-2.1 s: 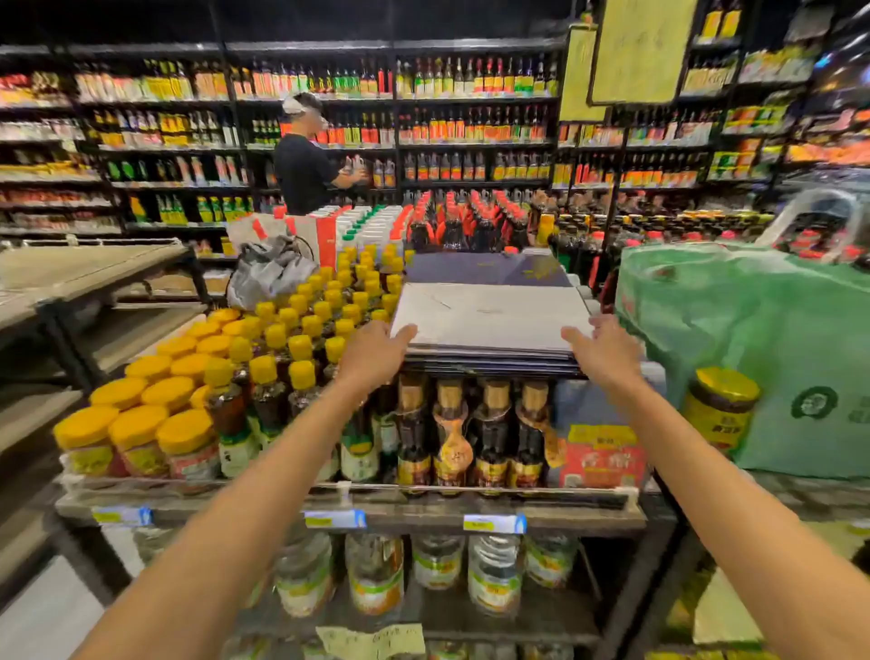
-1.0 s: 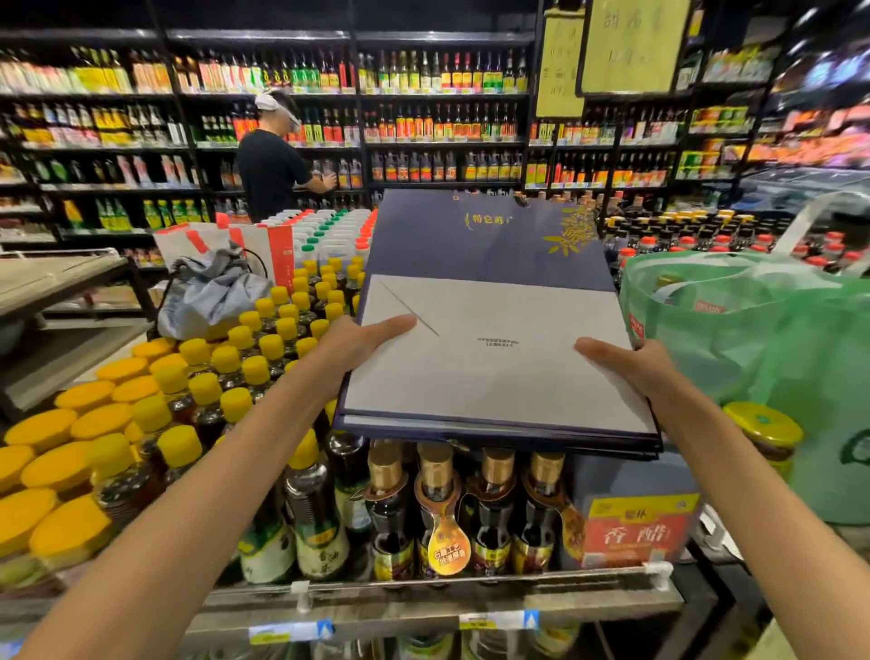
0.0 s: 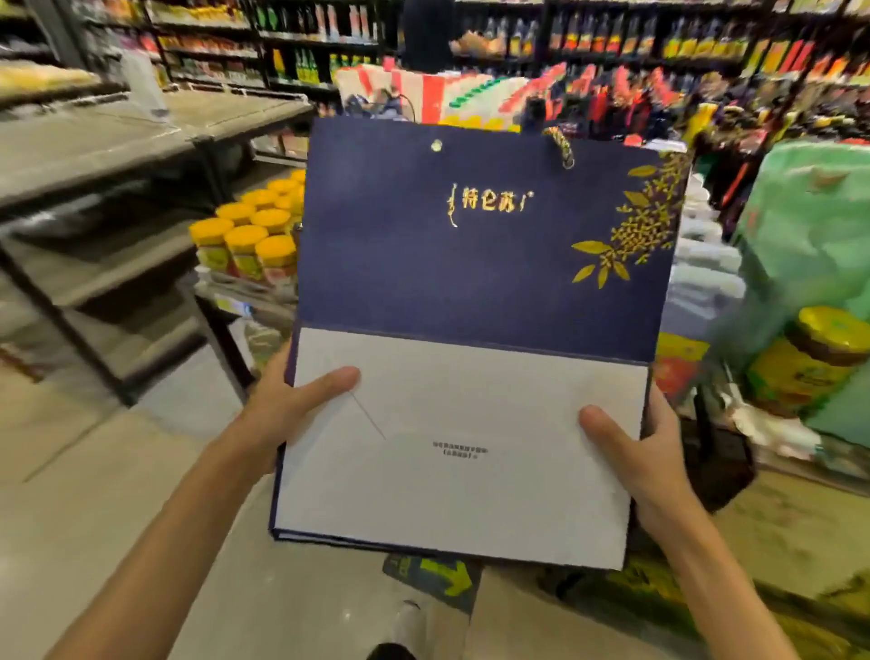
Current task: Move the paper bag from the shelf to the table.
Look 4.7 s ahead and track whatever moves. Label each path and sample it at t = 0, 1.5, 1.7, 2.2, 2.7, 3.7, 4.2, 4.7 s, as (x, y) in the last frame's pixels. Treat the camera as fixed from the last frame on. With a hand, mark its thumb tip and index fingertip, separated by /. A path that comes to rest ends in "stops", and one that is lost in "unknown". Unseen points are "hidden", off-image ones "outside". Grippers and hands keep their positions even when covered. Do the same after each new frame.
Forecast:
stack of navy and white paper bags: (473, 347) outside outside outside outside outside outside outside
navy paper bag with gold rope handles: (473, 343) outside outside outside outside outside outside outside
left hand: (367, 386)/(349, 336) outside outside outside outside outside outside outside
right hand: (580, 419)/(592, 369) outside outside outside outside outside outside outside

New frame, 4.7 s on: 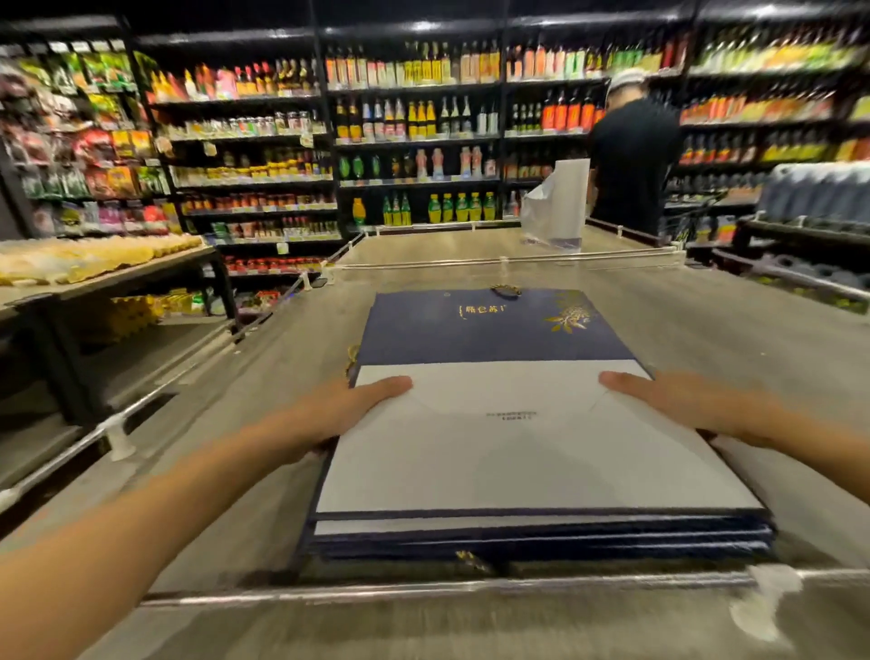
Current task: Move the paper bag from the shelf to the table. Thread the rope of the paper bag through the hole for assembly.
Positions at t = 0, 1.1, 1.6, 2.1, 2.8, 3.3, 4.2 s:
stack of navy and white paper bags: (517, 415) (660, 490) stops
navy paper bag with gold rope handles: (506, 378) (443, 388) (440, 415) (373, 433) (348, 425) (368, 395) (432, 379)
left hand: (410, 375)/(405, 398) (646, 435)/(575, 364) (472, 511)/(546, 411) (479, 441)/(467, 389) (521, 442)/(505, 365) (440, 443)/(479, 381) (487, 451)/(485, 454)
right hand: (590, 369)/(613, 398) (655, 349)/(654, 351) (613, 374)/(651, 370) (545, 392)/(535, 375) (511, 417)/(502, 410) (596, 253)/(625, 293) (530, 331)/(516, 350)

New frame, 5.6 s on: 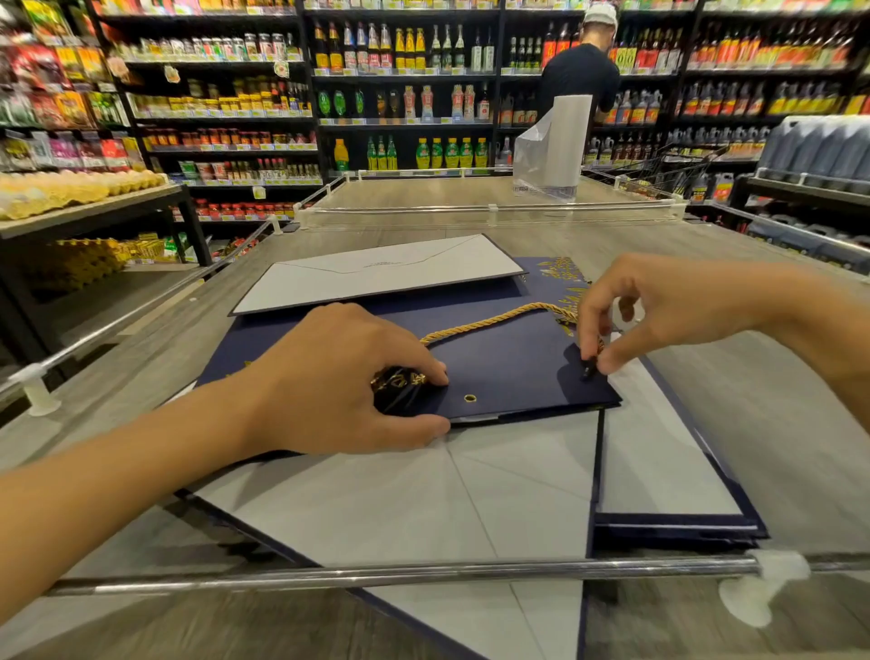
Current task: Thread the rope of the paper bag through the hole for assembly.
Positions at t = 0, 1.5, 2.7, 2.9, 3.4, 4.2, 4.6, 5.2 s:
navy paper bag with gold rope handles: (408, 333) (390, 328) (393, 279) (394, 281) (389, 277) (454, 212) outside (575, 332)
left hand: (459, 421)/(457, 387) (445, 376)/(416, 384) (441, 263)/(437, 295) (445, 263)/(437, 297) (437, 270)/(431, 300) (395, 262)/(397, 247) (348, 76)/(373, 83) (413, 356)/(375, 399)
right hand: (592, 381)/(578, 368) (481, 350)/(484, 357) (444, 287)/(488, 285) (456, 270)/(476, 288) (449, 284)/(473, 300) (591, 149)/(602, 140) outside (423, 379)/(492, 371)

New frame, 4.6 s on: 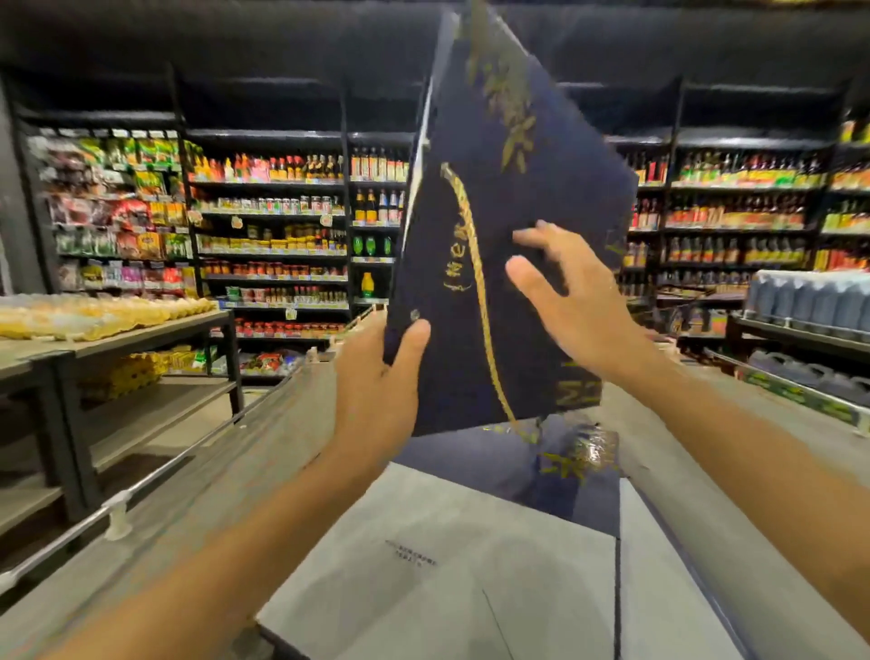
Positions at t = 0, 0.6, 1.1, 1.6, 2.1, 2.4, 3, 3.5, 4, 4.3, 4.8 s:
navy paper bag with gold rope handles: (503, 259) (585, 488) (548, 503) (568, 515) (554, 525) (555, 530) (552, 526) (550, 523) (558, 529) stops
left hand: (422, 308)/(440, 317) (451, 501)/(420, 541) (452, 486)/(419, 499) (425, 503)/(409, 498) (437, 525)/(420, 524) (427, 527)/(415, 520) (445, 501)/(425, 504) (429, 503)/(440, 509) (444, 507)/(453, 505) (457, 512)/(448, 507) (451, 512)/(441, 514)
right hand: (509, 259)/(514, 233) (466, 527)/(518, 518) (486, 428)/(509, 447) (480, 356)/(489, 360) (446, 507)/(430, 484) (487, 497)/(482, 489) (469, 470)/(460, 480) (447, 473)/(439, 477) (451, 484)/(440, 484) (447, 493)/(439, 495) (442, 509)/(432, 511)

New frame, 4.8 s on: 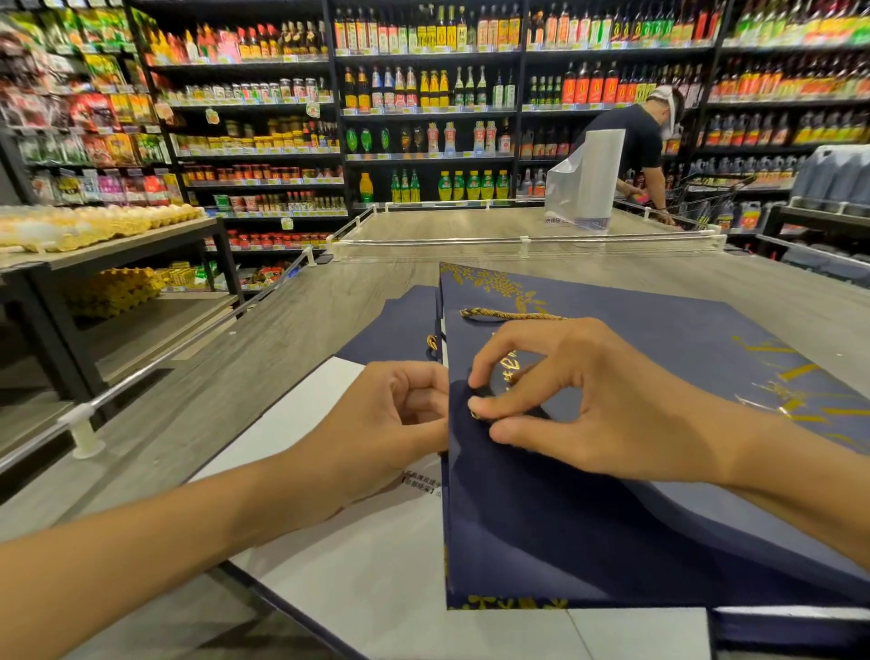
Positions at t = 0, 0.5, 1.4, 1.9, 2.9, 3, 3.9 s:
navy paper bag with gold rope handles: (639, 442) (625, 429) (600, 411) (579, 392) outside outside outside
left hand: (483, 422)/(470, 424) (470, 365)/(484, 376) (425, 332)/(443, 336) (380, 327)/(395, 324) outside outside (834, 354)/(752, 331)
right hand: (474, 420)/(460, 421) (477, 463)/(450, 364) (550, 314)/(559, 284) (741, 494)/(608, 346) outside outside outside

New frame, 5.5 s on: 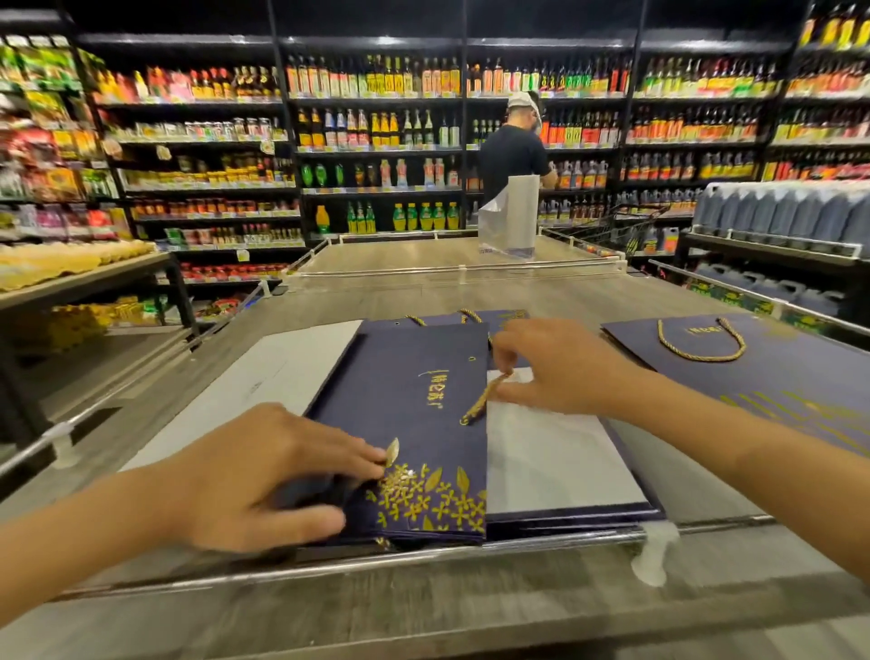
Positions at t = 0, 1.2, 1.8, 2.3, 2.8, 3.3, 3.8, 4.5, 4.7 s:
navy paper bag with gold rope handles: (333, 415) (301, 439) (308, 448) (308, 447) (304, 444) (304, 448) (308, 450) (302, 436) (301, 436)
left hand: (358, 501)/(398, 467) (452, 443)/(469, 395) (438, 399)/(429, 406) (484, 443)/(462, 412) (470, 439)/(459, 416) (465, 435)/(454, 420) (466, 426)/(453, 432) (438, 355)/(435, 377) (448, 366)/(442, 384)
right hand: (482, 382)/(498, 360) (438, 349)/(447, 365) (489, 337)/(504, 358) (520, 416)/(487, 401) (499, 423)/(487, 410) (463, 396)/(457, 397) (454, 403)/(445, 419) (420, 362)/(422, 358) (433, 371)/(446, 387)

